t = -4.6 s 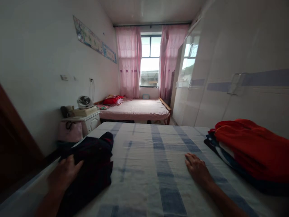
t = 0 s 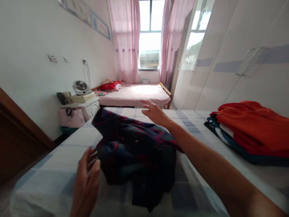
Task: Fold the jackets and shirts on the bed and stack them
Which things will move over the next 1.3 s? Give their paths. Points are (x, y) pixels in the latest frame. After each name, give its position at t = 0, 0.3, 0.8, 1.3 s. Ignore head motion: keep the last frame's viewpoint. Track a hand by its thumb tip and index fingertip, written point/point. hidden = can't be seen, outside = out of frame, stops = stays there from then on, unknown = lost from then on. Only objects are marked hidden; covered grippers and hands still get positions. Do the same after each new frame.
navy, red and green patterned jacket: (138, 156) (135, 155) (136, 153) (154, 158)
left hand: (95, 159)/(88, 148) (87, 158)/(85, 153) (105, 157)/(106, 145) (117, 168)/(122, 160)
right hand: (143, 110)/(139, 99) (175, 135)/(174, 130) (170, 141)/(168, 138) (206, 130)/(200, 125)

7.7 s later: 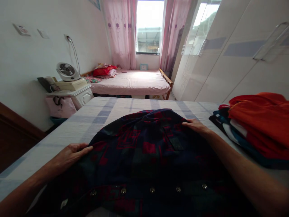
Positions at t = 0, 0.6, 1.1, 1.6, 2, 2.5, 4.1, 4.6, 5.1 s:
navy, red and green patterned jacket: (147, 163) (156, 167) (156, 170) (153, 125) (154, 78) (153, 136) (148, 150) (150, 157) (150, 160)
left hand: (94, 147)/(93, 151) (87, 142)/(94, 127) (101, 142)/(107, 132) (104, 86)/(103, 81) (86, 62)/(84, 53) (105, 145)/(105, 133) (75, 189)/(76, 197) (98, 203)/(105, 186) (86, 153)/(91, 146)
right hand: (183, 123)/(182, 124) (239, 126)/(241, 110) (230, 154)/(222, 142) (211, 99)/(210, 92) (237, 76)/(241, 65) (218, 143)/(214, 130) (208, 185)/(206, 187) (213, 155)/(210, 148) (209, 133)/(208, 132)

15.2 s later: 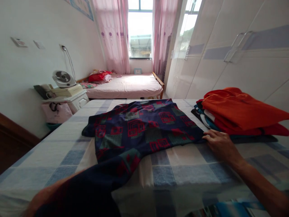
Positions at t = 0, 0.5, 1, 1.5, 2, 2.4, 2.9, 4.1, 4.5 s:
navy, red and green patterned jacket: (142, 130) (137, 123) (139, 116) (139, 115) (139, 115) (141, 115) (140, 118) (139, 118) (143, 114)
right hand: (208, 141)/(202, 138) (195, 111)/(194, 110) (177, 111)/(175, 107) (179, 114)/(179, 110) (185, 115)/(186, 112) (186, 111)/(185, 112) (184, 113)/(184, 112) (177, 109)/(177, 107) (122, 118)/(114, 113)

